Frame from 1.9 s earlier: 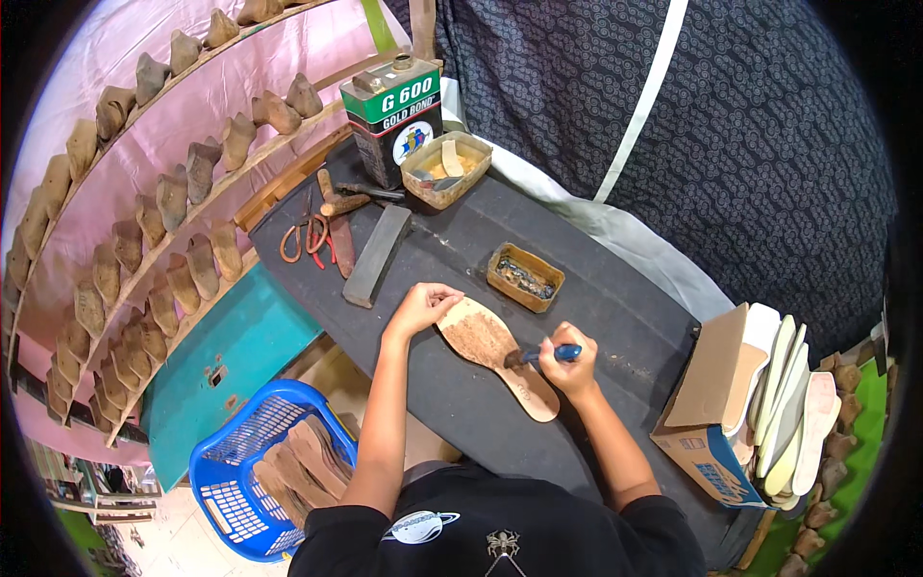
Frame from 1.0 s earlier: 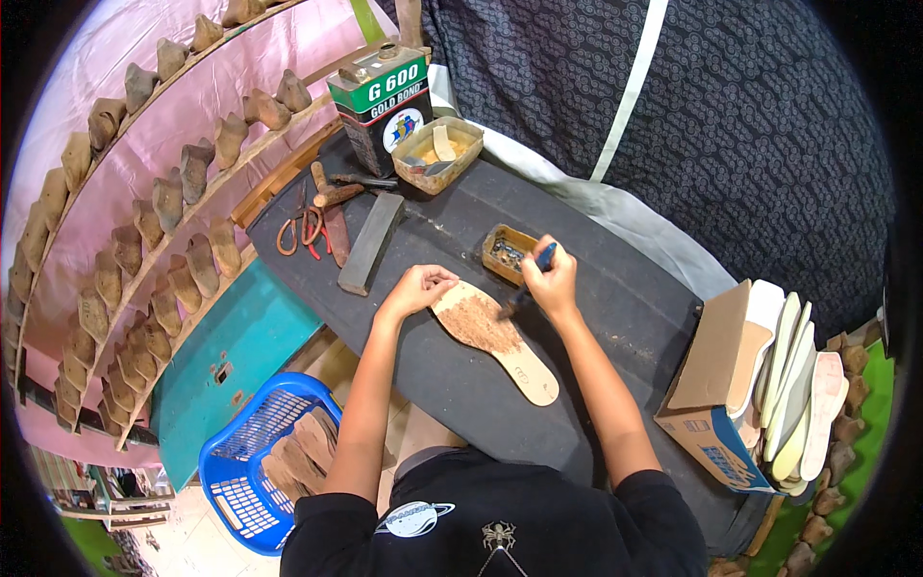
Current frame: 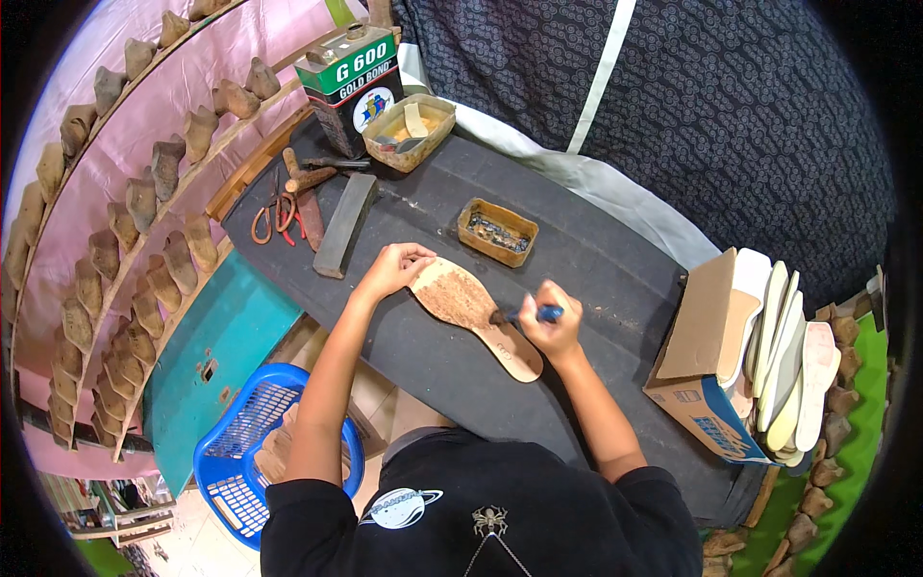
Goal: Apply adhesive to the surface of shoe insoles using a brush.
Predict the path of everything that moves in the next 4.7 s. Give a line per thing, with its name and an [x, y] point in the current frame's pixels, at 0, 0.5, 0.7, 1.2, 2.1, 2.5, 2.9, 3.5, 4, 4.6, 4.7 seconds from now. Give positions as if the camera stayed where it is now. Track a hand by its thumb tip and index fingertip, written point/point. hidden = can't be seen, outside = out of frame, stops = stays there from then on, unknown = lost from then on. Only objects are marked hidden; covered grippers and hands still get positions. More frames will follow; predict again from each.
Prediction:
blue-handled glue brush: [525, 314] [483, 302] [502, 331] [477, 310] [541, 361] [560, 244] [505, 204] [487, 225] [491, 201] [559, 236] [567, 247]
tan shoe insole: [476, 314] [471, 314] [473, 315] [465, 309] [475, 311] [472, 296] [473, 291] stops
left hand: [430, 262]/[432, 259] [432, 259]/[434, 256] [431, 261]/[433, 258] [434, 259]/[435, 256] [431, 256]/[433, 254] [415, 247]/[418, 244] [414, 240]/[417, 235] [416, 244]/[419, 242] [415, 243]/[418, 240] [419, 240]/[424, 238] [420, 240]/[426, 239]
right hand: [525, 299]/[543, 310] [481, 283]/[499, 289] [493, 317]/[511, 319] [471, 296]/[487, 302] [539, 343]/[557, 354] [571, 216]/[577, 232] [497, 180]/[515, 198] [477, 214]/[492, 219] [480, 188]/[498, 198] [574, 218]/[576, 230] [585, 230]/[585, 243]

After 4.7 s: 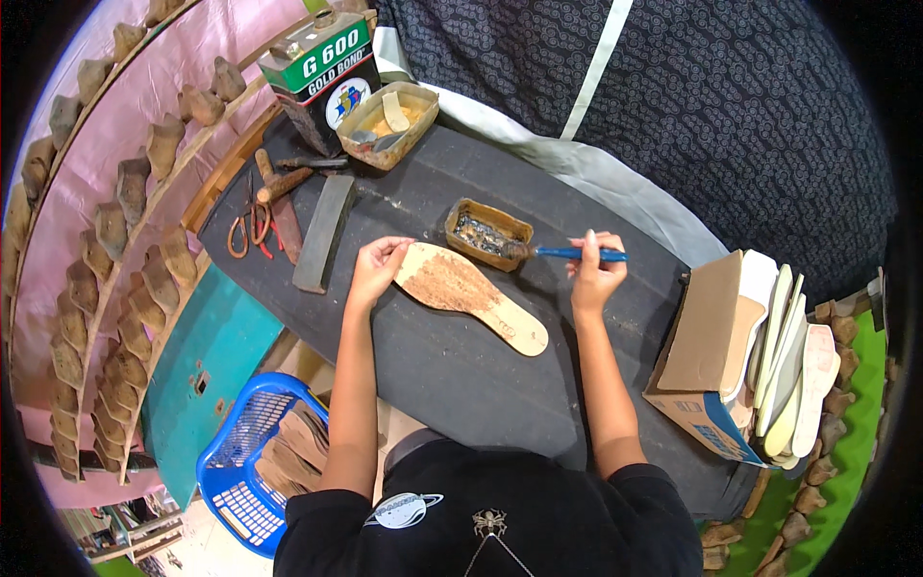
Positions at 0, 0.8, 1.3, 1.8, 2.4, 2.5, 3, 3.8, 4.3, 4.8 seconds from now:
blue-handled glue brush: [565, 252] [531, 319] [524, 323] [555, 331] [556, 328] [537, 313] [553, 337] [557, 339] [555, 318] [536, 305]
right hand: [586, 235]/[586, 248] [534, 306]/[545, 315] [525, 309]/[539, 319] [552, 308]/[565, 322] [559, 303]/[572, 317] [543, 299]/[554, 310] [553, 319]/[564, 332] [568, 318]/[575, 331] [567, 300]/[575, 314] [552, 289]/[561, 303]

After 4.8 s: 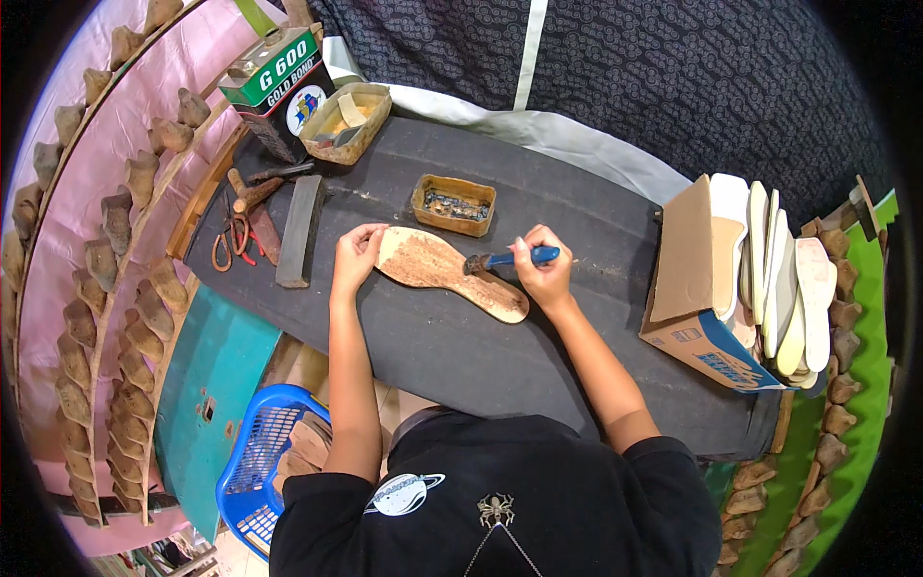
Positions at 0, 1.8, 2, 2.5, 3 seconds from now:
blue-handled glue brush: [509, 260] [514, 299] [539, 320] [545, 313] [545, 304]
right hand: [522, 241]/[533, 253] [516, 283]/[530, 295] [538, 309]/[553, 316] [552, 299]/[556, 302] [555, 288]/[558, 293]

